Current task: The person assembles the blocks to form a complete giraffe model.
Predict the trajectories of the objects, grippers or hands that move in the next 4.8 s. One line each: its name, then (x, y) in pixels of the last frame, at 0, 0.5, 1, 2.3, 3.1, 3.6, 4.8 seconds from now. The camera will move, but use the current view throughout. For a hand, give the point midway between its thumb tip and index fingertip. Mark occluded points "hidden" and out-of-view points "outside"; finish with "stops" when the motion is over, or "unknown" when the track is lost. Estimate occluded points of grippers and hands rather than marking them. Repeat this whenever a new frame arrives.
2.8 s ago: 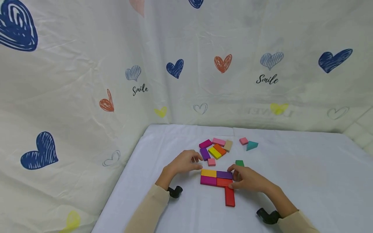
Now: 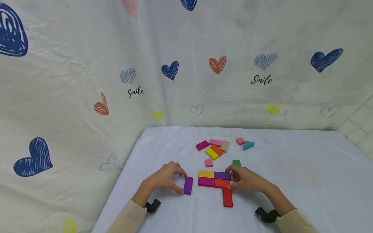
purple rectangular block: (188, 186) (192, 193) (196, 194) (201, 193) stops
left hand: (191, 186) (195, 194) (198, 194) (202, 195) (204, 186) (208, 180) unknown
right hand: (231, 182) (231, 182) (231, 182) (231, 182) (230, 182) (231, 181) (244, 165)

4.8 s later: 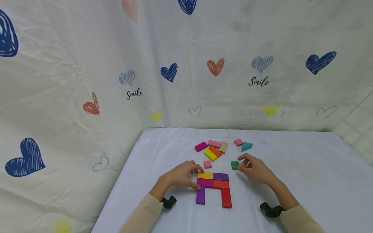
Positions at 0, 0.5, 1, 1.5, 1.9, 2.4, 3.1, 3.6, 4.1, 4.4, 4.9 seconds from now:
green square block: (235, 165) (235, 165) (236, 166) (238, 168) (239, 173) (240, 188) (240, 203) (238, 208) (237, 215) (235, 216) (234, 215)
right hand: (243, 166) (242, 166) (243, 167) (246, 170) (246, 176) (248, 192) (248, 207) (246, 211) (244, 218) stops

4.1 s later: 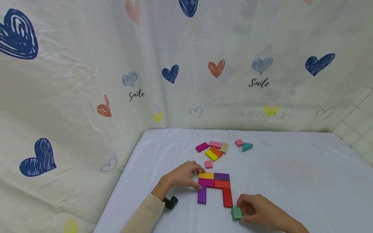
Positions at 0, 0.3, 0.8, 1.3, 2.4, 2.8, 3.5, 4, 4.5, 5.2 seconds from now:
right hand: (244, 216) (242, 217) (241, 217) (240, 215) (237, 214) (236, 214) (234, 190) (231, 168) (237, 155) (229, 177)

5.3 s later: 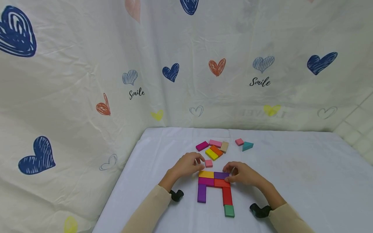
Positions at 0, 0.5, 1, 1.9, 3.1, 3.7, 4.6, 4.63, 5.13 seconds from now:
pink square block: (209, 163) (209, 163) (200, 163) (190, 172) (188, 190) (191, 204) (198, 209) (198, 209) (201, 208)
left hand: (210, 166) (214, 164) (205, 163) (195, 173) (193, 191) (197, 206) (203, 211) stops

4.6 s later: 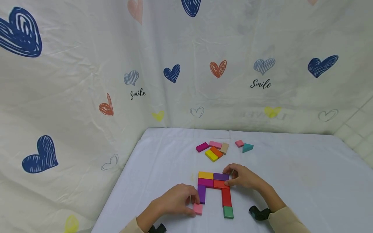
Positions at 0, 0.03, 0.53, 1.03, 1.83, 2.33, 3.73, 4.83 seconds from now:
left hand: (203, 211) (203, 211) (205, 210) (207, 208) (208, 207) (205, 192) (208, 179) (209, 180)

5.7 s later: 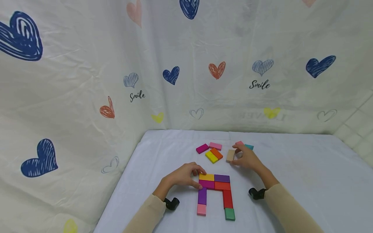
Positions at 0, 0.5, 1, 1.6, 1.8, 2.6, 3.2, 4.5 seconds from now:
tan wooden rectangular block: (230, 155) (234, 163) (237, 171) (235, 178) (234, 179) (234, 181) stops
right hand: (236, 155) (240, 164) (242, 173) (240, 180) (240, 181) (239, 183) (239, 184) (225, 153)

